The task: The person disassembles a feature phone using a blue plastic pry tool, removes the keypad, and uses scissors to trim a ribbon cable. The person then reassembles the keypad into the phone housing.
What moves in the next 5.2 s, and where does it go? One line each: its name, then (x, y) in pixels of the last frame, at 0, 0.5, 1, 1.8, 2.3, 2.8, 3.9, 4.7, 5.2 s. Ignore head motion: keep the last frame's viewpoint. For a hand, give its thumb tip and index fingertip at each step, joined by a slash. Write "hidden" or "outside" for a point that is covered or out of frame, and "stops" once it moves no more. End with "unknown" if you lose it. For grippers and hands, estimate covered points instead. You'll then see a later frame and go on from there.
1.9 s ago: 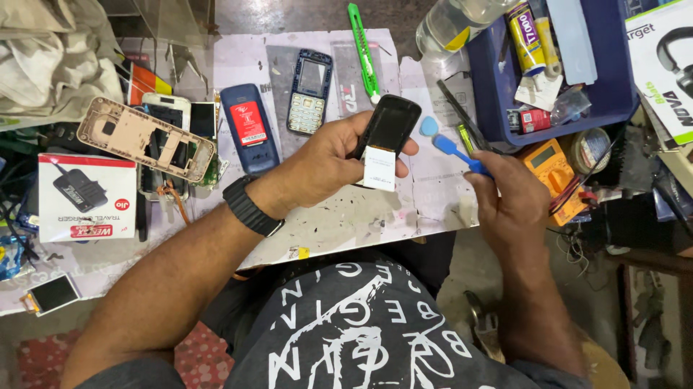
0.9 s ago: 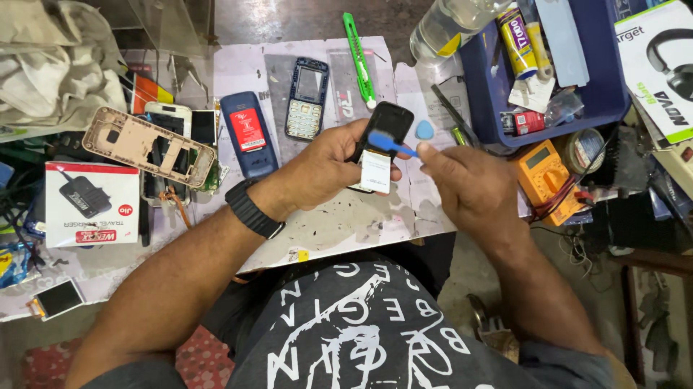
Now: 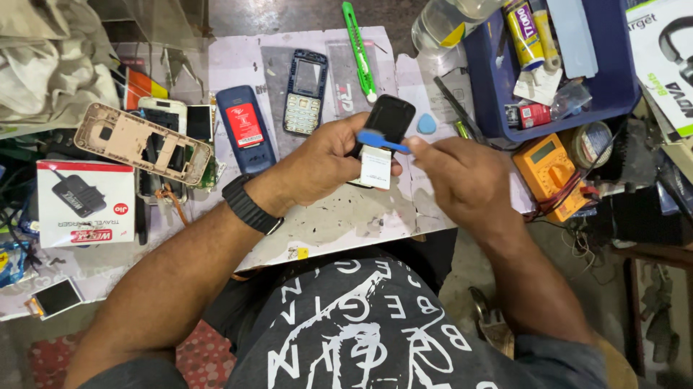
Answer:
black feature phone body with circuit board and screen: (382, 140) (380, 138) (381, 137) (380, 140) (377, 133) (377, 134) (351, 109) (380, 130) (380, 131)
blue toothbrush: (407, 149) (421, 150) (435, 143) (437, 127) (400, 216) (429, 144) (429, 125) (481, 140) (482, 148)
left hand: (378, 168)/(401, 128) (379, 166)/(402, 127) (378, 167)/(404, 120) (372, 172)/(403, 122) (369, 166)/(395, 114) (368, 164)/(397, 119) (335, 90)/(359, 82) (364, 108)/(378, 107) (366, 112)/(380, 106)
right hand: (431, 159)/(416, 141) (438, 159)/(427, 143) (457, 146)/(450, 132) (448, 139)/(449, 117) (378, 196)/(390, 180) (405, 137)/(411, 116) (374, 149)/(382, 126) (401, 159)/(405, 133) (401, 167)/(404, 141)

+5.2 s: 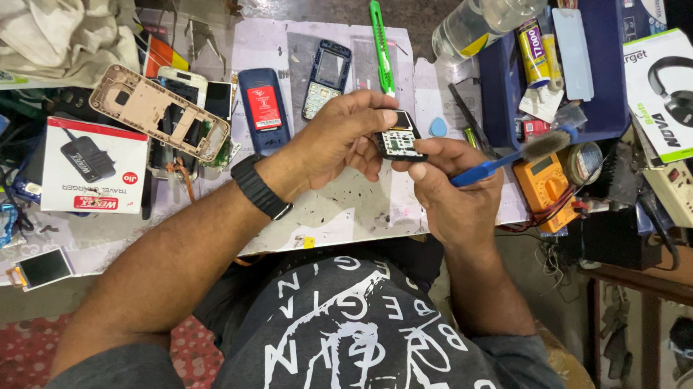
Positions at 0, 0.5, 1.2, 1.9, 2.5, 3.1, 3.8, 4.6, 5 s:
black feature phone body with circuit board and screen: (398, 134) (396, 134) (400, 135) (404, 158) (397, 160) (397, 144) (404, 78) stops
blue toothbrush: (500, 162) (468, 180) (474, 176) (455, 179) (456, 172) (415, 148) (449, 91) (452, 136) (452, 136)
dark blue phone front housing: (326, 80) (326, 80) (326, 80) (331, 78) (330, 56) (302, 41) (309, 48) (374, 100) (374, 102)
rubber phone keypad: (318, 100) (318, 100) (318, 100) (329, 103) (321, 88) (311, 72) (316, 79) (376, 131) (376, 135)
left hand: (389, 114)/(398, 110) (395, 139)/(393, 76) (389, 153)/(408, 105) (330, 75)/(303, 48) (330, 84)/(315, 61) (298, 39)/(300, 43) (309, 35)/(322, 40) (370, 104)/(381, 98) (368, 102)/(381, 99)
right hand: (417, 172)/(423, 146) (411, 192)/(421, 179) (414, 186)/(421, 178) (420, 193)/(423, 189) (435, 191)/(441, 184) (387, 172)/(420, 134) (435, 112)/(453, 99) (387, 147)/(405, 105) (388, 156)/(408, 114)

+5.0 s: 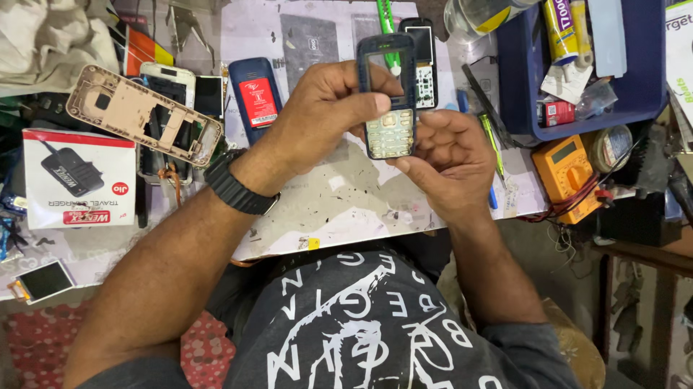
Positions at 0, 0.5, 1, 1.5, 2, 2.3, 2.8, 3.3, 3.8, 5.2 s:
dark blue phone front housing: (388, 97) (382, 103) (382, 105) (385, 109) (383, 111) (381, 110) (378, 107) (375, 100) (360, 100) (335, 85)
rubber phone keypad: (390, 134) (391, 134) (390, 137) (388, 143) (384, 142) (400, 148) (428, 158) (391, 192) (395, 184) (386, 193)
left hand: (383, 102)/(396, 97) (374, 101)/(392, 104) (374, 103)/(393, 105) (381, 106)/(391, 103) (373, 109)/(390, 106) (375, 103)/(390, 100) (371, 103)/(387, 102) (370, 97)/(387, 93) (361, 81)/(377, 84) (300, 30)/(377, 64)
right hand: (403, 158)/(426, 113) (407, 154)/(421, 120) (407, 156)/(420, 124) (398, 161)/(399, 121) (390, 141)/(390, 133) (398, 149)/(398, 139) (445, 154)/(454, 142) (401, 191)/(400, 174) (411, 175)/(408, 162) (406, 159)/(415, 121)

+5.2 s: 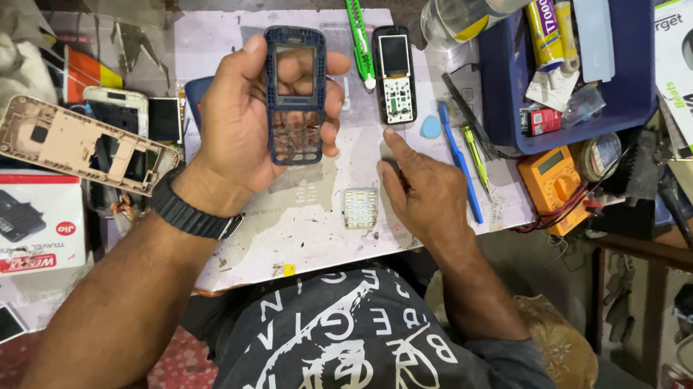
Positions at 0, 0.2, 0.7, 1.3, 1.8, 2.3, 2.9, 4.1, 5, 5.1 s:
dark blue phone front housing: (295, 96) (290, 99) (302, 107) (310, 112) (344, 96) (340, 96) (321, 100) (327, 125) (325, 135) (322, 139)
rubber phone keypad: (361, 207) (361, 207) (361, 207) (361, 207) (361, 207) (361, 207) (361, 207) (353, 204) (358, 195) (378, 201)
left hand: (249, 36)/(340, 72) (245, 42)/(337, 69) (261, 42)/(357, 74) (277, 40)/(369, 78) (331, 88)/(332, 75) (338, 93)/(325, 82) (325, 92)/(314, 72) (319, 96)/(326, 93) (325, 117)/(306, 120) (323, 120)/(296, 119)
right hand: (381, 167)/(388, 128) (380, 164)/(387, 126) (332, 202)/(320, 174) (326, 172)/(310, 167) (376, 164)/(372, 155) (376, 164)/(369, 161) (391, 177)/(391, 156) (353, 229)/(362, 194) (373, 215)/(373, 203) (398, 201)/(399, 197)

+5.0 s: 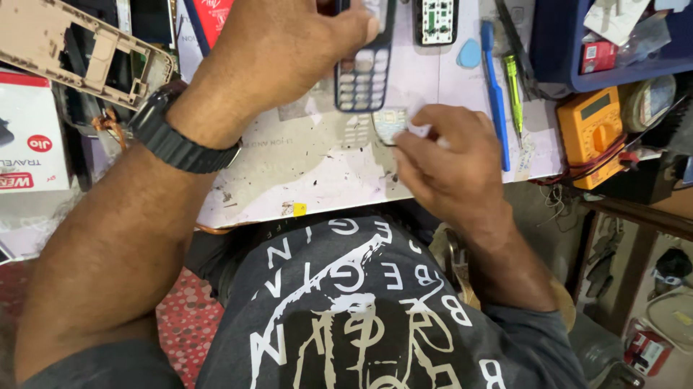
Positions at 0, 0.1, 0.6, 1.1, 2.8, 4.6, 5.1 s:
dark blue phone front housing: (364, 45) (357, 53) (363, 82) (365, 88) stops
rubber phone keypad: (391, 125) (417, 133) (514, 69) (508, 33) (463, 55) hidden hidden
orange wire with needle tip: hidden hidden hidden hidden hidden (360, 145) (336, 179)
left hand: (365, 22)/(340, 25) (360, 29)/(327, 26) (368, 62)/(362, 37) (446, 36)/(459, 17) (433, 39)/(436, 27) unknown
right hand: (401, 153)/(403, 139) (436, 137)/(438, 132) (519, 107)/(521, 90) (499, 84)/(503, 66) (450, 96)/(449, 80) (270, 165)/(257, 133) (363, 202)/(360, 194)

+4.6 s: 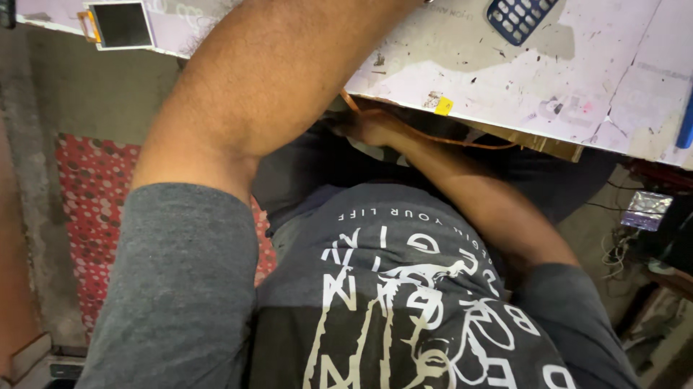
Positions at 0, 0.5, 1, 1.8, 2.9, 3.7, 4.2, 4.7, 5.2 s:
orange wire with needle tip: (433, 137) (411, 156) (514, 234) (625, 159) (607, 123) (633, 110) (633, 108) (644, 103) (601, 130)
right hand: (341, 128)/(338, 95) (433, 186)/(429, 179) (657, 318)/(632, 298) outside (638, 51)/(677, 37) (660, 31)/outside (658, 30)/(692, 4) (683, 26)/outside (675, 42)/(686, 37)

